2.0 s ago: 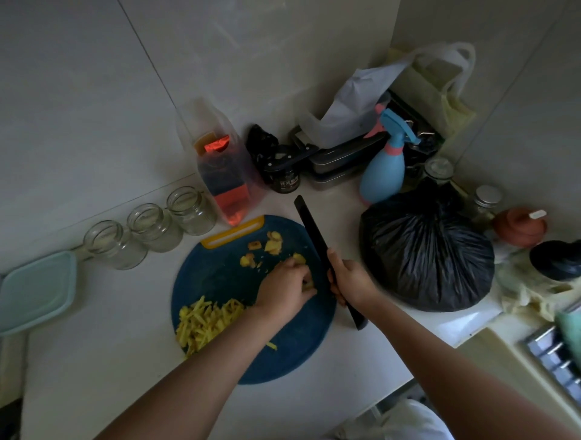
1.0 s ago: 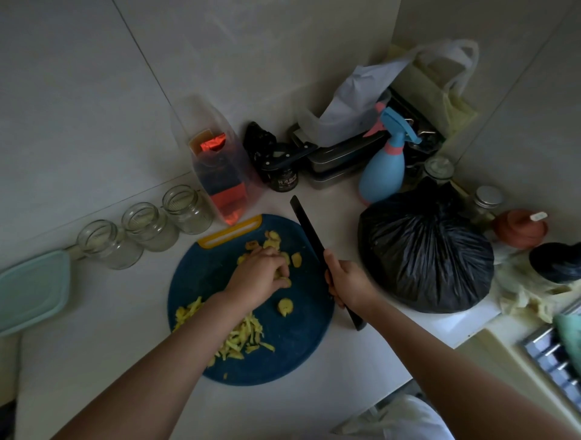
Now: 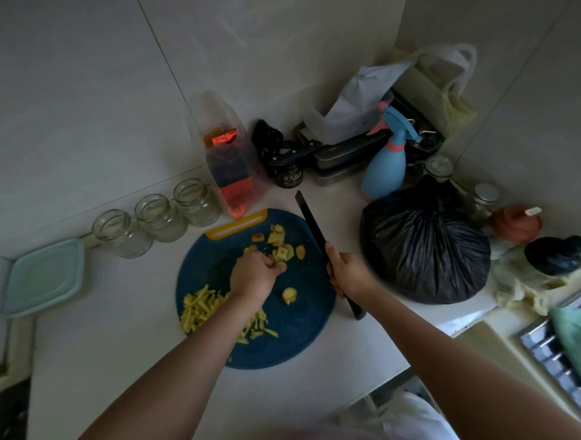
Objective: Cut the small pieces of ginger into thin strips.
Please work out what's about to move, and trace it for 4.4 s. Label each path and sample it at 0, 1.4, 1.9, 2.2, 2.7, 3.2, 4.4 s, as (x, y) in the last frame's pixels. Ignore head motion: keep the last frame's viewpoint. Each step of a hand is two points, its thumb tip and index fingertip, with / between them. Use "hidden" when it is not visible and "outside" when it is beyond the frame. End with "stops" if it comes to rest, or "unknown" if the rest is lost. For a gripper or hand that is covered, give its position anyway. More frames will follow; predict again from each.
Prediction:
black kitchen knife: (329, 254) (325, 315) (322, 316) (322, 308) (323, 314) (324, 307) (317, 307)
left hand: (286, 263)/(275, 266) (287, 289)/(281, 288) (289, 291)/(282, 290) (294, 292)/(278, 296) (290, 297)/(290, 313) (294, 295)/(292, 309) (285, 300)/(289, 308)
right hand: (326, 239)/(329, 271) (322, 304)/(339, 341) (317, 308)/(338, 341) (319, 302)/(341, 335) (320, 308)/(350, 336) (322, 300)/(352, 327) (314, 298)/(342, 326)

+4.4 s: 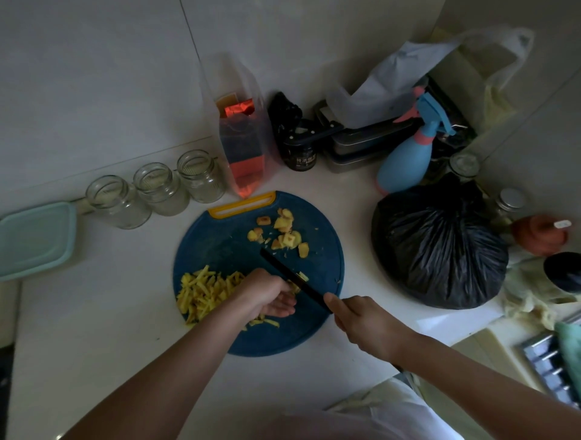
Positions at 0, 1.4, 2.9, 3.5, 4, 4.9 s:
right hand: (323, 292)/(349, 325) (320, 280)/(344, 314) (315, 283)/(329, 320) (319, 289)/(341, 321) (321, 284)/(344, 319) (318, 281)/(345, 314)

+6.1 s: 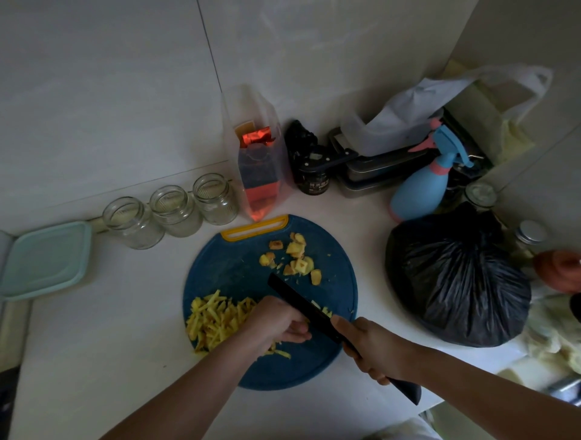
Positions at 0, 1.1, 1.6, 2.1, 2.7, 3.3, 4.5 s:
black kitchen knife: (336, 333) (332, 341) (344, 317) (337, 310) (395, 286) (380, 293) (352, 278)
small stack of ginger slices: (321, 310) (319, 316) (319, 316) (301, 323) (265, 322) hidden hidden
left hand: (303, 324)/(306, 322) (294, 319)/(297, 327) (268, 294)/(259, 309) (309, 355)/(309, 288) (349, 314)/(344, 276) (285, 321)/(288, 312) (304, 270)/(306, 257)
right hand: (327, 313)/(358, 346) (330, 326)/(343, 364) (318, 340)/(350, 332) (321, 316)/(332, 303) (389, 292)/(417, 314) (363, 294)/(391, 314) (343, 282)/(348, 299)

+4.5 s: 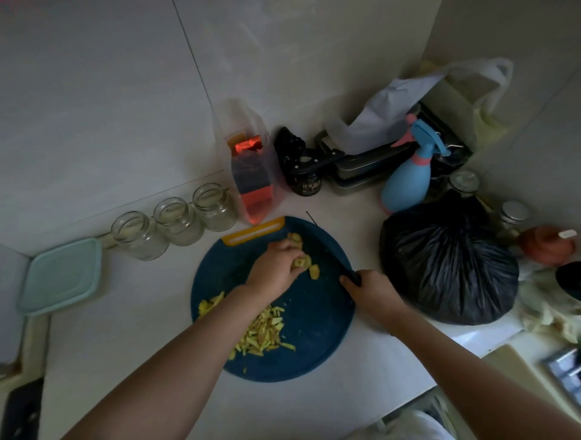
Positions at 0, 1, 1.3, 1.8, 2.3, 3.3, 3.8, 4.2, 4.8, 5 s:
small stack of ginger slices: (301, 261) (279, 267) (300, 273) (299, 279) (300, 276) (280, 267) stops
left hand: (303, 267)/(304, 255) (290, 252)/(288, 246) (300, 268)/(301, 267) (303, 241)/(295, 244) (307, 278)/(299, 271) (279, 263)/(273, 263) (274, 276)/(273, 272) (274, 279)/(281, 265) (283, 270)/(287, 256) (279, 275)/(283, 260)

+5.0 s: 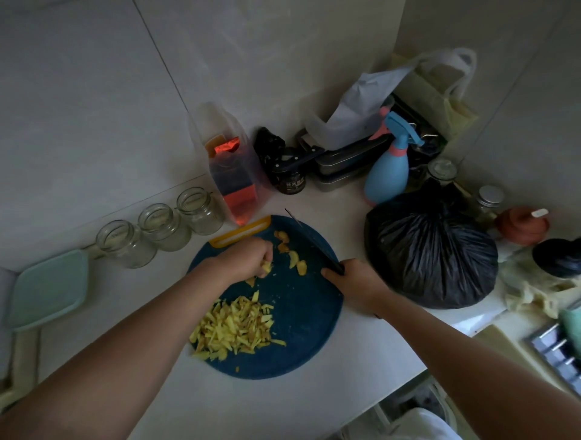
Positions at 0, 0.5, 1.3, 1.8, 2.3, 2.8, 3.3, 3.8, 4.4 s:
black kitchen knife: (334, 263) (354, 302) (342, 325) (341, 327) (341, 331) (343, 331) (344, 336) (344, 327) (342, 323)
small stack of ginger slices: (266, 268) (298, 293) (300, 301) stops
left hand: (265, 274)/(269, 259) (307, 302)/(296, 295) (300, 301)/(297, 286) (299, 301)/(295, 284) (308, 302)/(297, 297) (307, 308)/(299, 297) (311, 309)/(301, 301) (306, 310)/(302, 301) (308, 315)/(302, 310)
right hand: (322, 268)/(333, 284) (343, 281)/(366, 318) (333, 310)/(356, 348) (332, 312)/(353, 348) (331, 316)/(355, 354) (333, 317)/(355, 358) (336, 319)/(353, 357) (336, 312)/(354, 350) (336, 303)/(353, 344)

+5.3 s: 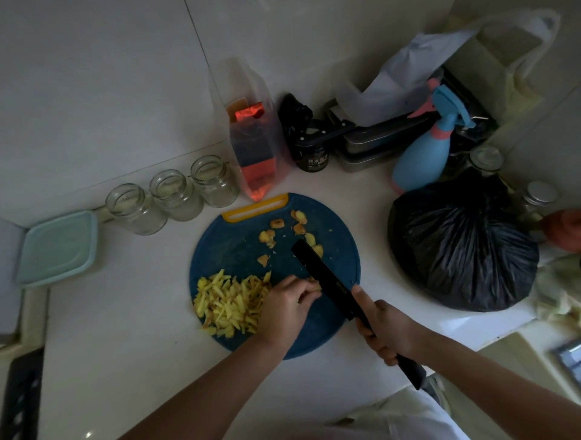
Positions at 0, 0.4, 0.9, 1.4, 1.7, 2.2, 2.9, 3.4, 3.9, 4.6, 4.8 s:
black kitchen knife: (353, 308) (341, 299) (348, 311) (356, 317) (359, 323) (354, 317) (351, 306) (337, 296) (322, 292) (347, 316) (346, 315)
left hand: (319, 300)/(315, 293) (318, 299)/(314, 291) (317, 295)/(313, 289) (318, 299)/(312, 293) (316, 297)/(313, 292) (316, 297)/(312, 292) (315, 298)/(312, 292) (315, 298)/(311, 292) (310, 296)/(307, 295) (316, 291)/(310, 287) (315, 288)/(312, 283)
right hand: (349, 284)/(370, 328) (334, 277)/(354, 319) (342, 290)/(358, 335) (355, 305)/(365, 339) (352, 298)/(376, 345) (347, 294)/(372, 340) (338, 283)/(372, 321) (325, 281)/(350, 321) (314, 279)/(322, 308) (341, 296)/(358, 340) (339, 296)/(353, 338)

